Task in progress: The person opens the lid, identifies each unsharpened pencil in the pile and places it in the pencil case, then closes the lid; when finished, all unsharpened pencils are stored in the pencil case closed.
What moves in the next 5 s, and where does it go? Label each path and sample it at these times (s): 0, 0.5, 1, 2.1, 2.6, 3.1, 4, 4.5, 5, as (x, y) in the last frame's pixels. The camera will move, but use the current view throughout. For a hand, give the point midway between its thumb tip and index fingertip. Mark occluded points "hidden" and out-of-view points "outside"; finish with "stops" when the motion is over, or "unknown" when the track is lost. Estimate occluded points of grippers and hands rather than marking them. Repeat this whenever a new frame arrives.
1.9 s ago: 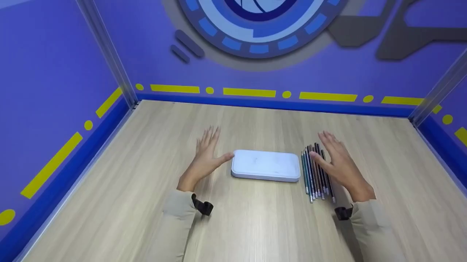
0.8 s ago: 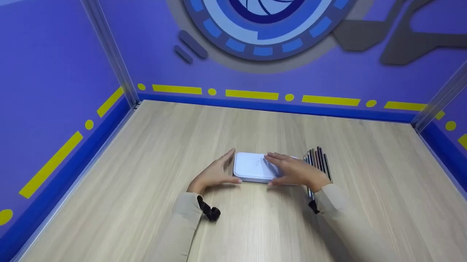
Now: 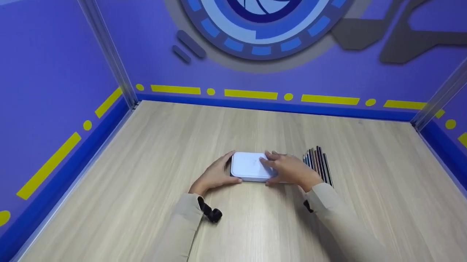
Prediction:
white plastic pencil case: (265, 167) (264, 167) (265, 168) (265, 167) (266, 167) (266, 164) (266, 160) stops
right hand: (265, 174) (265, 173) (267, 173) (288, 161) (289, 157) (293, 148) (298, 138) (302, 129) (299, 134)

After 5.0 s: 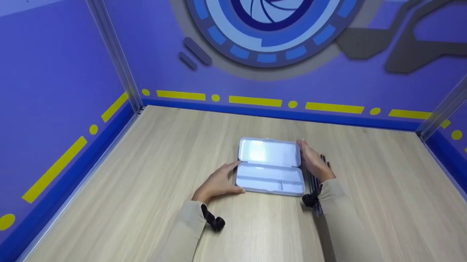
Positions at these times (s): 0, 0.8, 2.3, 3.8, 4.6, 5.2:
black pencil: hidden hidden (336, 188) (339, 186) (331, 172) (297, 151)
right hand: (303, 142) (303, 142) (336, 174) (338, 184) (331, 172) (304, 159)

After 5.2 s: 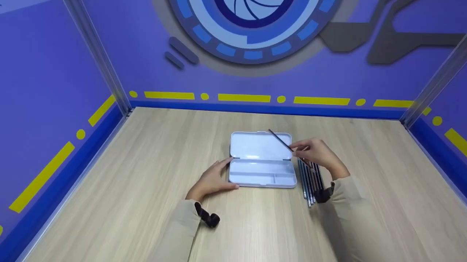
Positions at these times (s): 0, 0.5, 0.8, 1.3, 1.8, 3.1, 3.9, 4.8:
black pencil: (287, 146) (268, 155) (263, 159) (262, 167) (262, 171) stops
right hand: (293, 153) (273, 159) (267, 163) (266, 170) (268, 169) (316, 164) (321, 171) (321, 173)

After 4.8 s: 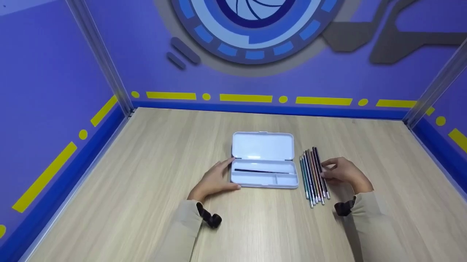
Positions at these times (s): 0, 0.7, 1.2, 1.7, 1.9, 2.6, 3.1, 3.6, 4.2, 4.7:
dark purple pencil: (323, 173) (323, 172) (323, 172) (325, 171) (325, 171) (316, 157) (290, 147) (272, 154) (266, 161) (262, 162)
right hand: (323, 173) (323, 173) (323, 172) (324, 171) (325, 170) (317, 159) (297, 153) (279, 159) (272, 164) (270, 167)

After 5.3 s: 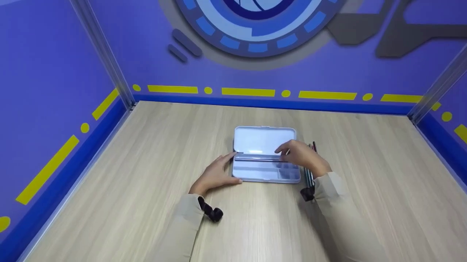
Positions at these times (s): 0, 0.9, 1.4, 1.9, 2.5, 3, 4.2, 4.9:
dark maroon pencil: (320, 167) (320, 167) (320, 166) (322, 166) (323, 165) (318, 157) (273, 152) (265, 158)
right hand: (281, 160) (317, 161) (321, 168) (323, 168) (324, 167) (321, 159) (280, 157) (273, 162)

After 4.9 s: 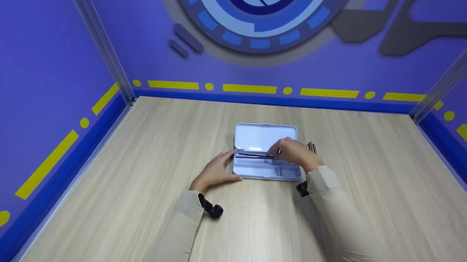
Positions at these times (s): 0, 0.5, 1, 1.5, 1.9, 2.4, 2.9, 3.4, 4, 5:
red pencil: (320, 170) (320, 170) (320, 170) (320, 170) (321, 170) (322, 169) (324, 169) (320, 161) (303, 145) (268, 147)
right hand: (274, 160) (276, 159) (297, 156) (316, 156) (320, 165) (322, 167) (323, 167) (319, 159) (304, 148) (269, 150)

